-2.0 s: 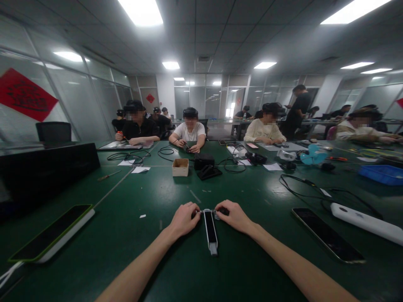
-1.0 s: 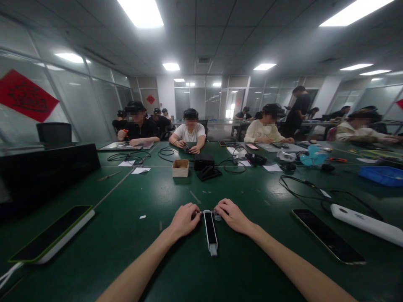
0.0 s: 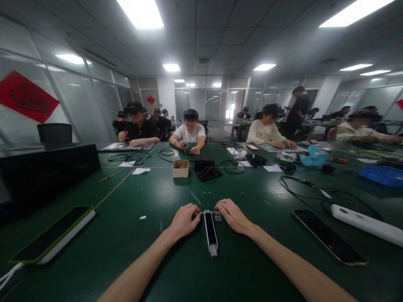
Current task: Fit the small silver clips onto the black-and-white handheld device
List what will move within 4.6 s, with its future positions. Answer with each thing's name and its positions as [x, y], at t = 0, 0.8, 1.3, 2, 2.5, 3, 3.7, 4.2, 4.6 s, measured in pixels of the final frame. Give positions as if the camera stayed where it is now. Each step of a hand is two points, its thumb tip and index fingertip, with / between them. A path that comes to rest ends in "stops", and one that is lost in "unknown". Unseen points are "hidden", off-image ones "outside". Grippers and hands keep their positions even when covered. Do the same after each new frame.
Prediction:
left hand: [200, 214]/[200, 216] [200, 214]/[200, 216] [199, 214]/[200, 215] [200, 212]/[202, 209] [207, 218]/[209, 216] [199, 215]/[197, 214] stops
right hand: [219, 206]/[215, 211] [219, 206]/[215, 213] [231, 195]/[227, 196] [220, 207]/[219, 207] [208, 219]/[207, 218] [217, 211]/[216, 211] [216, 213]/[215, 214] stops

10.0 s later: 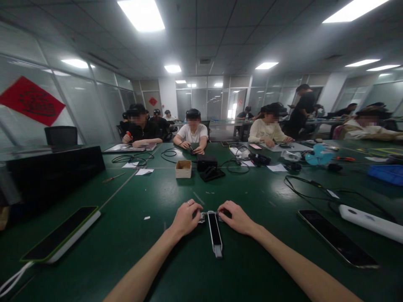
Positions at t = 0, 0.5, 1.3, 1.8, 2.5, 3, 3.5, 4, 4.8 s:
black-and-white handheld device: [215, 232] [214, 233] [281, 194] [279, 192] [279, 192] hidden hidden hidden hidden
small silver clip: [202, 218] [199, 218] [264, 188] stops
right hand: [220, 213]/[219, 213] [206, 228]/[209, 217] [275, 190]/[278, 190] [265, 183]/[266, 184] stops

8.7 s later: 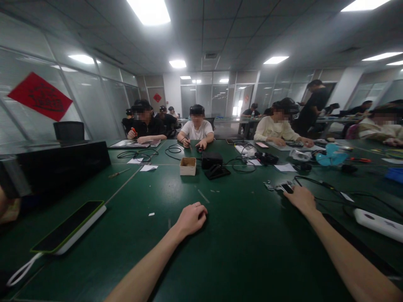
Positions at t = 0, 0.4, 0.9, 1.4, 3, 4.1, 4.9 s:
right hand: [285, 191]/[291, 191] [283, 191]/[286, 189] [286, 191]/[290, 189] [287, 191]/[290, 187] [291, 185]/[292, 192] unknown

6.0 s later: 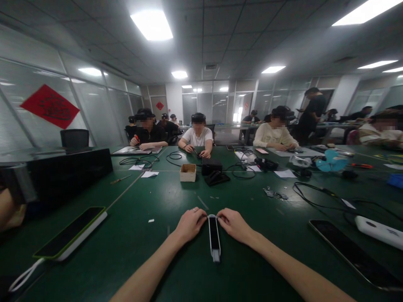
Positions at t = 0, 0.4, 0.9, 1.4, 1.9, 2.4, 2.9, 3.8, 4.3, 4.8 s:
small silver clip: [269, 193] [269, 193] [269, 193] [269, 193] [269, 193] [255, 202] [235, 215] [236, 215] [236, 215] hidden
small silver clip: [283, 196] [283, 196] [283, 196] [283, 196] hidden hidden hidden [246, 221] [247, 222] hidden
right hand: [219, 218]/[217, 220] [220, 219]/[219, 219] [220, 219]/[219, 220] [240, 195]/[239, 195] [270, 182]/[279, 183] [253, 196]/[255, 191] [231, 216]/[234, 206] [246, 212]/[246, 214] [243, 210]/[244, 213] [232, 210]/[231, 211]

